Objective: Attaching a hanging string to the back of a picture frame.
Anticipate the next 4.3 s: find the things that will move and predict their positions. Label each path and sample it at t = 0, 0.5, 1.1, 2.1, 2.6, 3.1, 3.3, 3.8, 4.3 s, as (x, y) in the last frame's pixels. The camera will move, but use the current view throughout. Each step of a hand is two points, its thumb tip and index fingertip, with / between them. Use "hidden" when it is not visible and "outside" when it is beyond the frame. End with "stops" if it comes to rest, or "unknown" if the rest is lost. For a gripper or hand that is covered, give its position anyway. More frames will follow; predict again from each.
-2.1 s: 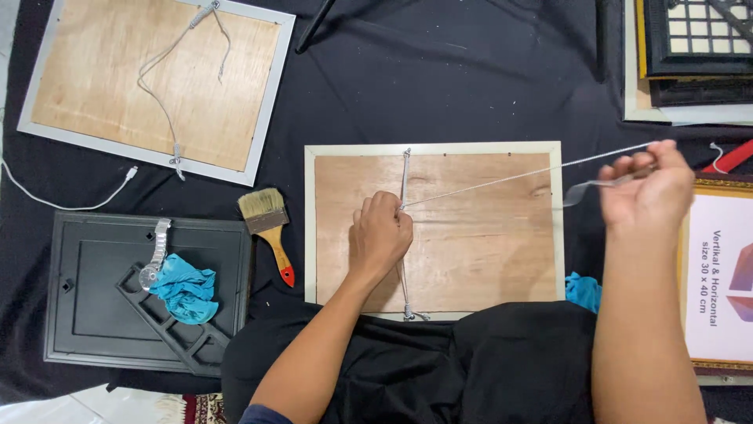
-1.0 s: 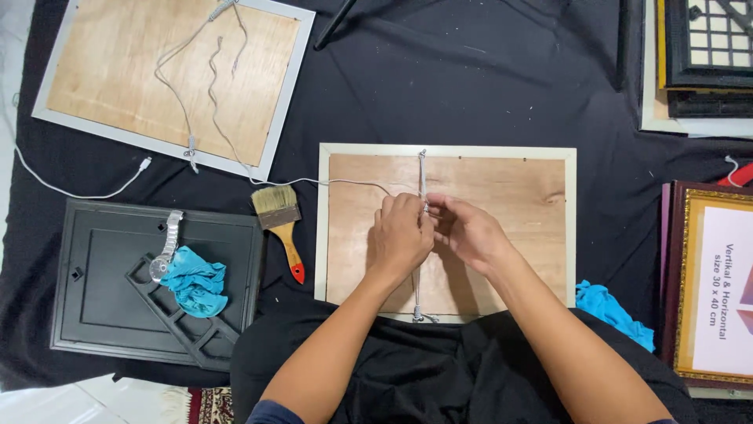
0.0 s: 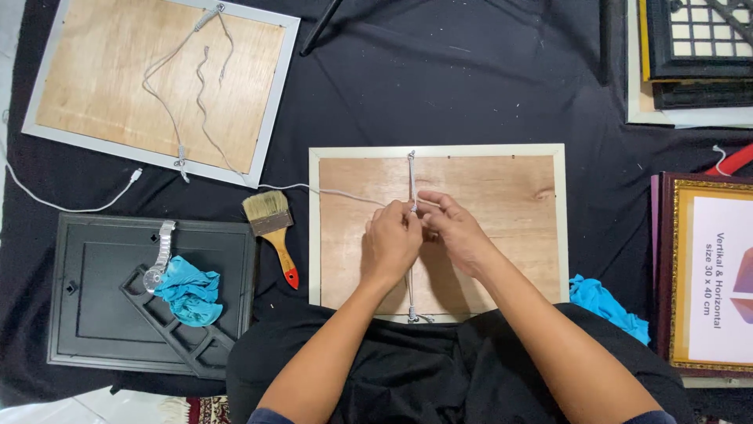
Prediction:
white hanging string: (347, 194) (342, 199) (343, 204) (444, 188) (445, 179) (450, 179) (451, 175) (466, 169) (414, 199)
left hand: (413, 220)/(411, 225) (417, 221)/(416, 225) (419, 220)/(418, 225) (417, 221)/(418, 220) (417, 219)/(419, 218) (416, 216)/(418, 214) (418, 218)/(418, 216) (416, 219)/(415, 203) (419, 217)/(418, 215)
right hand: (425, 220)/(420, 191) (419, 217)/(416, 204) (422, 217)/(419, 215) (546, 142)/(544, 147) (531, 135)/(529, 137) (553, 132)/(548, 134) (531, 138)/(524, 141) (596, 130)/(593, 131) (460, 204)/(448, 160)

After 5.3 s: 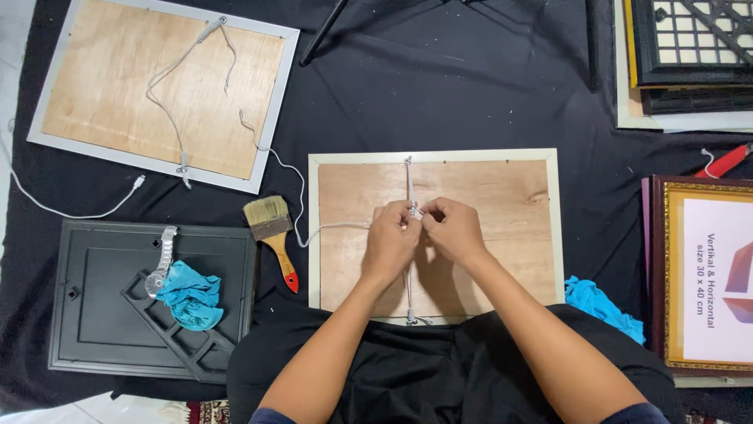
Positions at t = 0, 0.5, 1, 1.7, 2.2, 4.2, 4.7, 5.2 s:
white hanging string: (414, 212) (438, 193) (457, 191) (375, 188) (367, 187) (347, 203) (349, 199) (345, 205)
left hand: (414, 224)/(413, 229) (403, 222)/(404, 216) (405, 218)/(406, 206) (412, 221)/(411, 218) (414, 221)/(411, 221) (412, 221)/(416, 207) (415, 213)/(413, 218) (413, 222)/(411, 227)
right hand: (425, 219)/(423, 214) (520, 156)/(528, 174) (615, 141)/(617, 149) (434, 213)/(421, 201) (426, 218)/(410, 192) (727, 417)/(722, 418) (499, 228)/(492, 231) (420, 220)/(421, 208)

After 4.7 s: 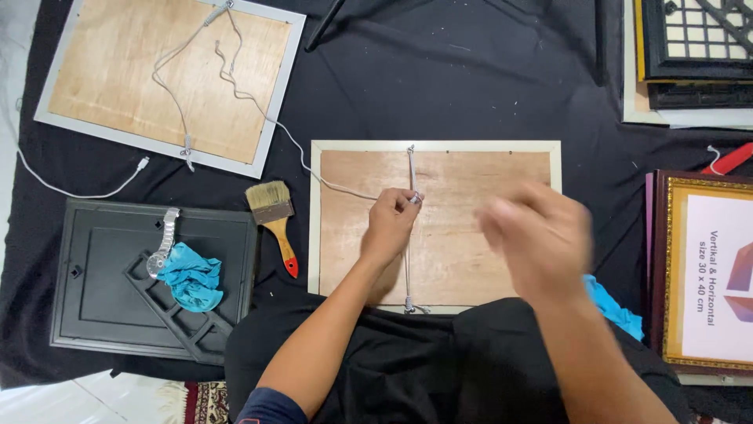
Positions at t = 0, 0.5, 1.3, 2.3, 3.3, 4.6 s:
white hanging string: (351, 193) (347, 199) (356, 195) (467, 178) (394, 164) (431, 169)
left hand: (416, 209)/(413, 214) (413, 217)/(411, 222) (412, 217)/(412, 223) (414, 209)/(419, 198) (431, 206)/(428, 198) (422, 209)/(425, 201)
right hand: (497, 219)/(491, 222) (420, 217)/(421, 205) (426, 213)/(423, 223) (632, 112)/(622, 114) (446, 162)/(440, 166) (470, 73)/(491, 102)

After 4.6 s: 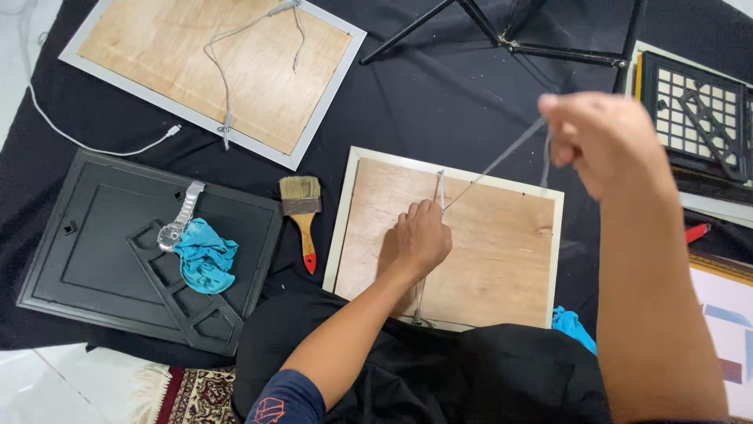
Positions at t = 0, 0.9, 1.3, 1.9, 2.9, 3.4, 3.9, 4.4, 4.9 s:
white hanging string: (471, 185) (402, 183) (404, 182) (407, 184) (489, 186) (404, 192) (396, 197) (392, 214) (394, 213)
right hand: (548, 108)/(557, 132) (473, 187)/(451, 199) (472, 182)/(446, 196) (464, 184)/(444, 198) (589, 99)/(609, 135) (477, 109)/(473, 100) (454, 208)/(455, 212) (442, 200)/(446, 200) (441, 199)/(452, 189)

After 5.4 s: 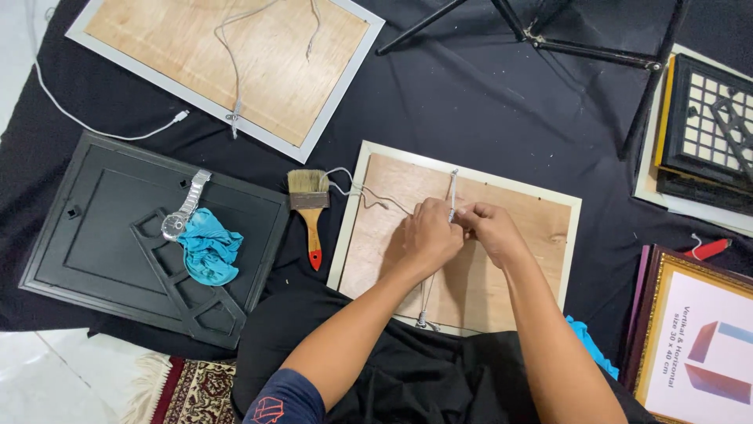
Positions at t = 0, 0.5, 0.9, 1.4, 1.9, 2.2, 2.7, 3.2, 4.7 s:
white hanging string: (400, 206) (471, 190) (450, 158) (411, 192) (407, 191) (403, 199) (403, 196) (404, 197) (455, 215)
right hand: (457, 211)/(457, 215) (524, 124)/(520, 145) (440, 41)/(447, 44) (448, 136)/(458, 128) (446, 194)/(452, 196) (446, 197)/(449, 199) (446, 202)/(440, 195) (449, 205)/(449, 209) (504, 221)/(500, 227)

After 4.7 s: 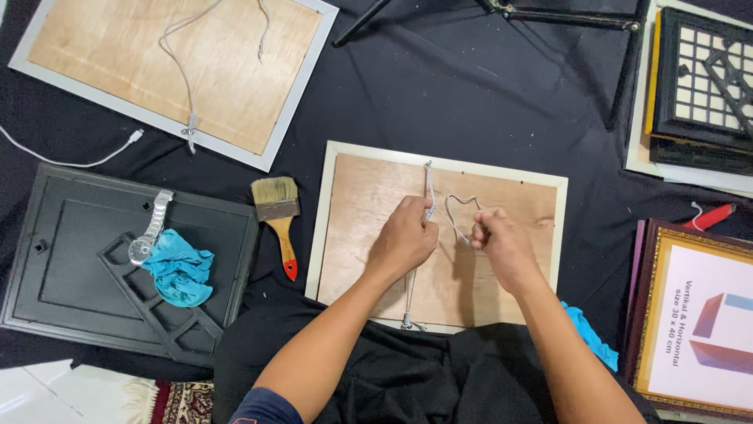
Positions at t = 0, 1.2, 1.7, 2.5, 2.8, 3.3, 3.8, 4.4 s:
white hanging string: (433, 210) (432, 207) (434, 212) (433, 210) (435, 209) (435, 212) (437, 207) (459, 203)
right hand: (484, 211)/(481, 218) (438, 196)/(437, 190) (441, 207)/(440, 200) (441, 200)/(440, 197) (440, 198)/(446, 200) (438, 195)/(440, 199) (459, 190)/(458, 191) (615, 216)/(609, 226)

